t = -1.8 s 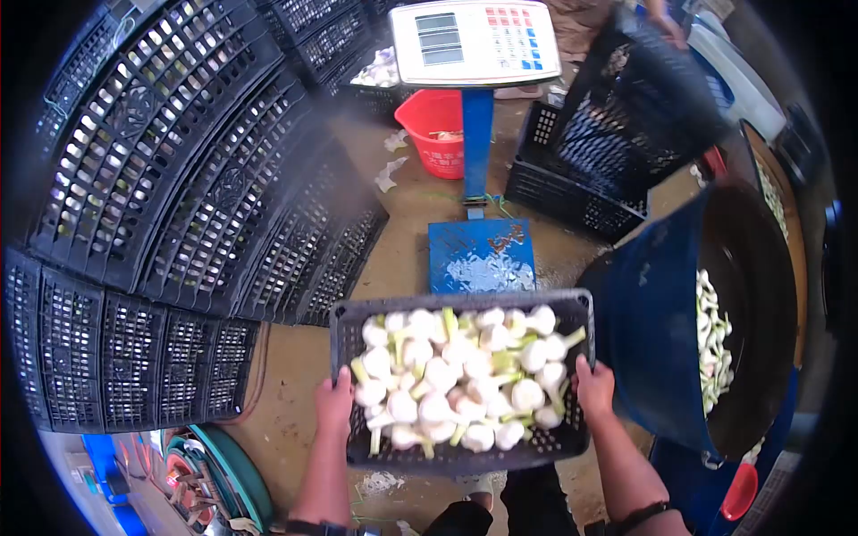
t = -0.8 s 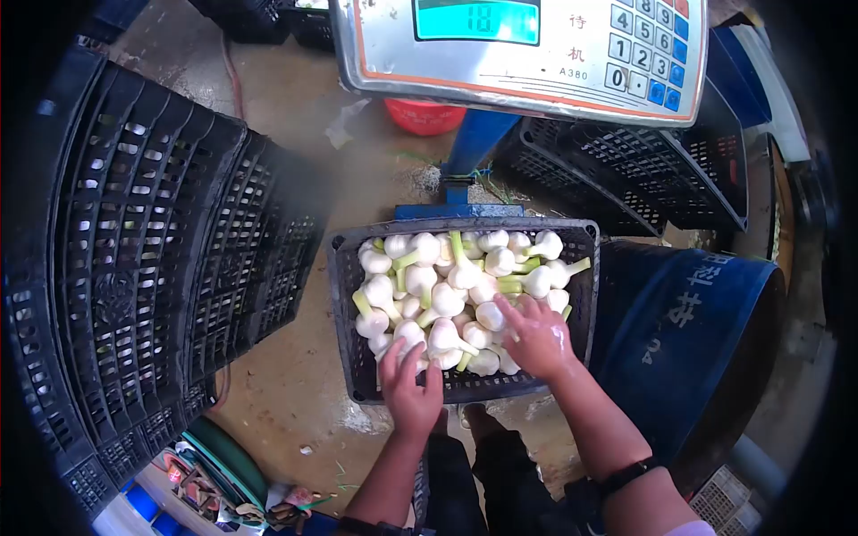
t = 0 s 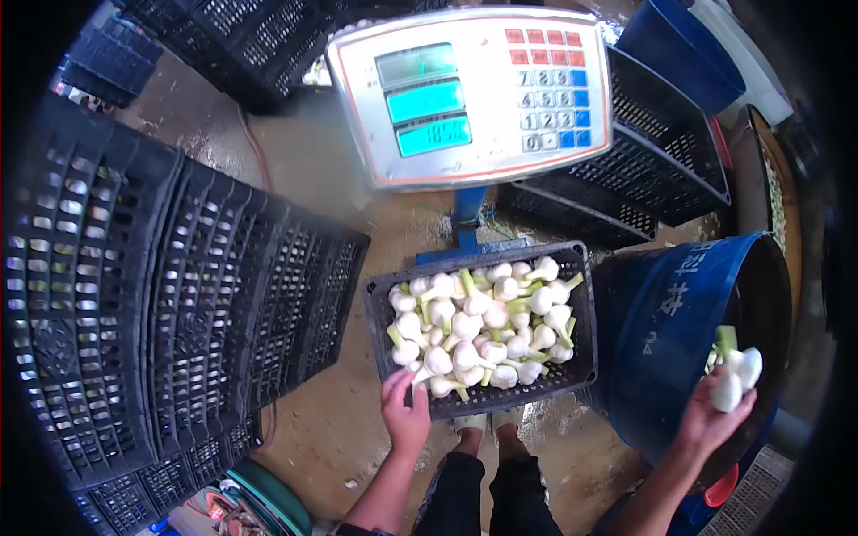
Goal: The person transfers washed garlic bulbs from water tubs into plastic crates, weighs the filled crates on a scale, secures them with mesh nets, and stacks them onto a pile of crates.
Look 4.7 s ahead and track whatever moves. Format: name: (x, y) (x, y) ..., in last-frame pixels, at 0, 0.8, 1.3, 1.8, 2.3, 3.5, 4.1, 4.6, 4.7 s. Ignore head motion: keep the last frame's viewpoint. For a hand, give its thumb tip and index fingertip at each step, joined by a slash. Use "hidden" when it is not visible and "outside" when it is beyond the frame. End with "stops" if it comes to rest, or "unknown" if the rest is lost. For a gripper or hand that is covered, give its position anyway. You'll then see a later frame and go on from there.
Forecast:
left hand: (417, 385)/(412, 374) (460, 311)/(454, 278) (441, 315)/(405, 284) (414, 361)/(409, 351) (427, 403)/(425, 390) (486, 298)/(470, 285) (520, 289)/(526, 275) (492, 351)/(505, 333) (491, 350)/(507, 334)
right hand: (750, 388)/(742, 352) (556, 372)/(565, 359) (549, 350)/(556, 348) (469, 393)/(471, 389) (502, 399)/(506, 387) (523, 325)/(534, 311) (528, 366)/(523, 345) (546, 365)/(550, 354) (550, 369)/(555, 357)

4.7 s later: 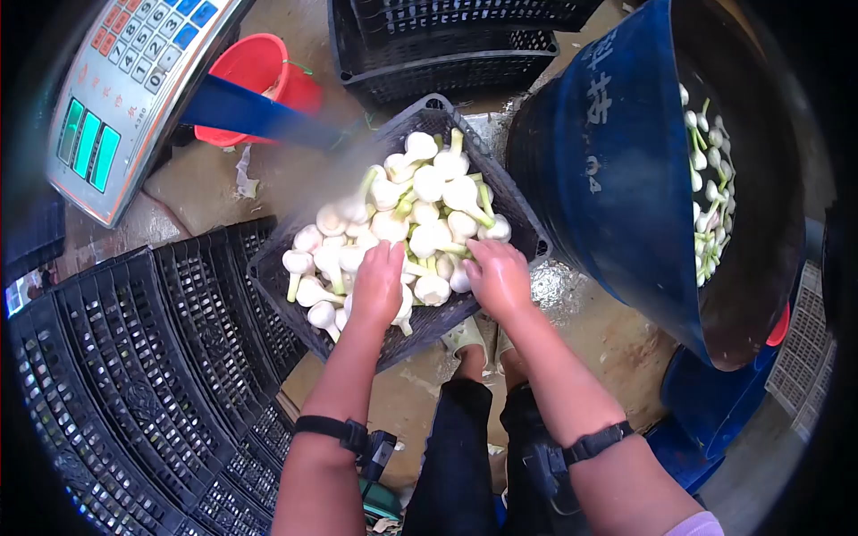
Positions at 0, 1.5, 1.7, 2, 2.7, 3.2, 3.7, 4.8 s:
handful of garlic bulbs: hidden hidden hidden hidden (763, 193) (749, 197) (769, 203) (806, 291)
handful of garlic bulbs: hidden hidden hidden hidden hidden hidden (777, 222) (802, 276)
left hand: (392, 272)/(399, 246) (496, 257)/(498, 231) (534, 292)/(530, 272) (744, 386)/(744, 381) (765, 210)/(758, 186) (755, 212)/(743, 194) (775, 189)/(769, 189) (813, 293)/(795, 264)
right hand: (474, 263)/(475, 245) (624, 385)/(622, 374) (694, 394)/(695, 385) (783, 304)/(778, 299) (766, 271)/(763, 270) (777, 213)/(781, 201) (775, 224)/(777, 217) (806, 265)/(802, 263)

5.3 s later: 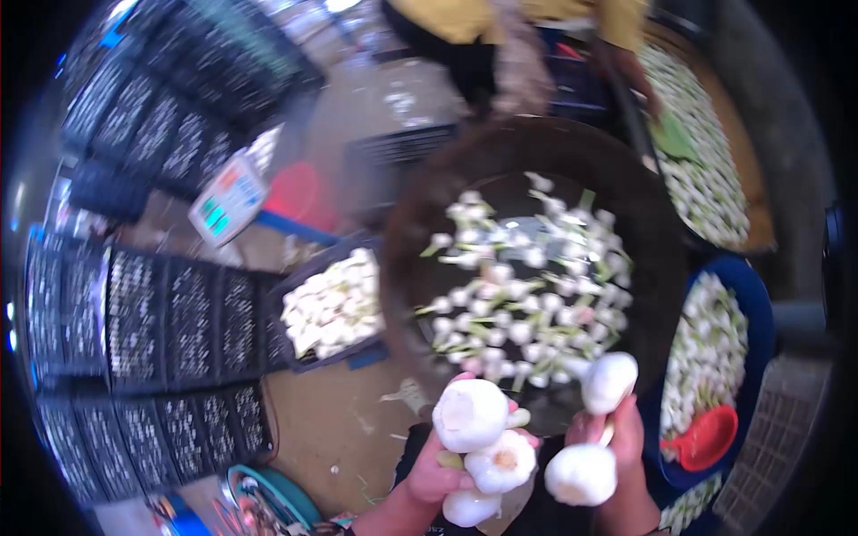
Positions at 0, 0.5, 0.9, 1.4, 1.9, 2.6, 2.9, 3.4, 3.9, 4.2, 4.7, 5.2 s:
handful of garlic bulbs: (480, 445) (296, 343) hidden hidden hidden hidden hidden hidden hidden hidden hidden hidden
handful of garlic bulbs: (595, 431) (327, 324) hidden hidden hidden hidden hidden hidden hidden hidden hidden hidden
white garlic bulb: hidden hidden (317, 394) (334, 369) (281, 342) hidden hidden hidden hidden hidden hidden hidden
white garlic bulb: hidden hidden (308, 384) (320, 371) (312, 397) (276, 384) (280, 376) (335, 386) (661, 510) hidden hidden hidden
left hand: (473, 481)/(473, 376) (286, 338)/(278, 317) (307, 384)/(307, 373) (317, 366)/(317, 364) (304, 392)/(306, 390) (281, 383)/(266, 381) (292, 383)/(276, 370) (305, 378)/(309, 367) (519, 433)/(525, 414) (673, 431)/(676, 410) (721, 334)/(712, 323) (689, 353)/(695, 326)
right hand: (634, 392)/(594, 405) (329, 302)/(342, 297) (321, 383)/(328, 370) (327, 375)/(335, 355) (287, 349)/(273, 329) (277, 384)/(280, 373) (275, 376)/(281, 368) (338, 371)/(339, 368) (680, 517)/(670, 503) (718, 485)/(707, 480) (710, 380)/(713, 389) (708, 372)/(696, 381)

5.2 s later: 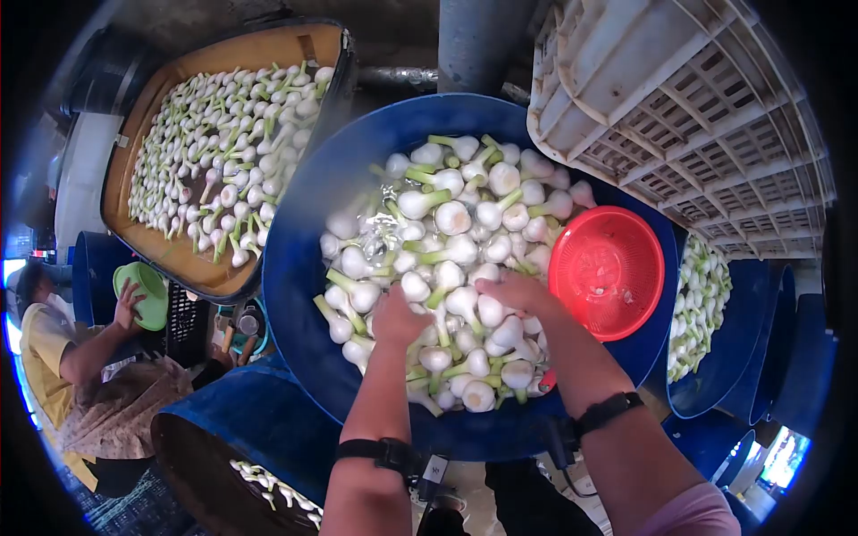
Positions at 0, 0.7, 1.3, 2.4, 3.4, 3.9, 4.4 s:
handful of garlic bulbs: hidden (418, 387) (461, 323) outside outside hidden hidden
handful of garlic bulbs: hidden hidden hidden (353, 284) outside hidden hidden
left hand: (430, 311)/(396, 281) (399, 386)/(399, 350) (477, 318)/(462, 313) outside outside outside outside
right hand: (478, 282)/(493, 286) (489, 288)/(497, 270) (488, 286)/(505, 239) (344, 288)/(349, 281) outside outside outside

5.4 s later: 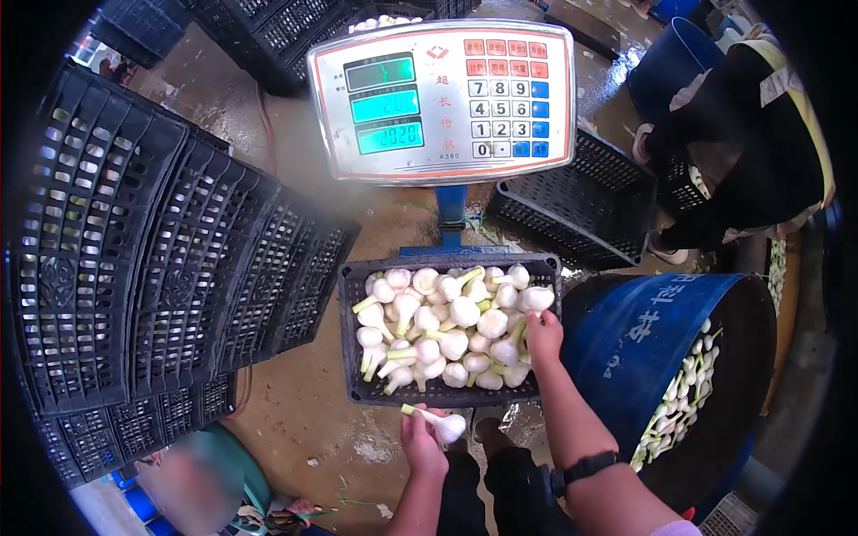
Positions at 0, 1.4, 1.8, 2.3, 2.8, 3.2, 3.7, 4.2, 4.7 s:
black plastic crate of garlic: (449, 328) (449, 328) (449, 328) (435, 357) hidden hidden hidden hidden hidden
white garlic bulb: (535, 299) (733, 511) hidden hidden hidden hidden hidden hidden hidden
left hand: (414, 408)/(421, 402) (467, 379)/(464, 364) (356, 323)/(347, 324) (327, 353)/(325, 362) unknown

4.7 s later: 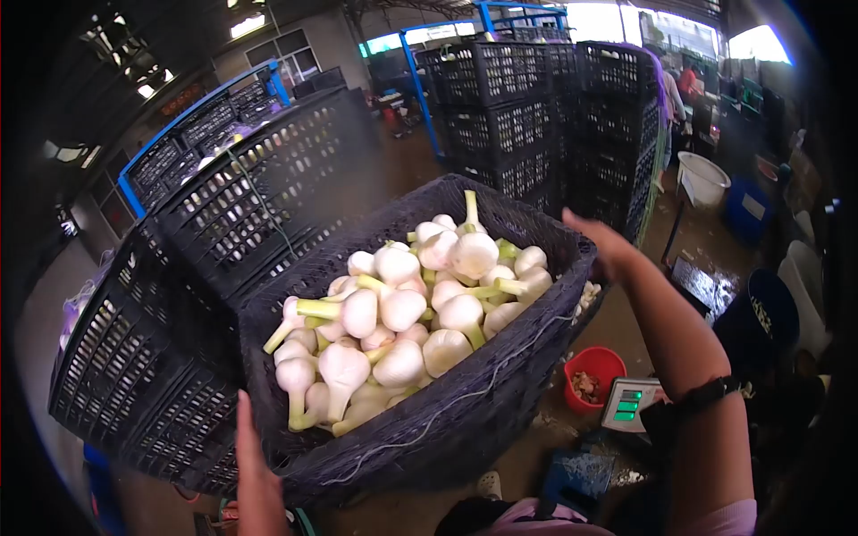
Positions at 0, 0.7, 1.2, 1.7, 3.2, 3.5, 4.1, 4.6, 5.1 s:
purple mesh net: (449, 402) (446, 386) (387, 332) (400, 315) (376, 274) (428, 295) (388, 273) (365, 266) (296, 320)
left hand: (243, 389)/(272, 383) (254, 449)/(265, 456) (146, 379)/(192, 383) (226, 296)/(251, 312) (199, 230)/(198, 235) (224, 257)/(240, 272) (239, 269)/(244, 276) (235, 264)/(239, 266) (206, 152)/(210, 162)
right hand: (559, 215)/(550, 244) (585, 219)/(595, 254) (516, 175)/(529, 173) (342, 326)/(324, 297) (464, 156)/(481, 163) (493, 199)/(494, 198) (467, 170)/(467, 165) (444, 147)/(432, 138) unknown

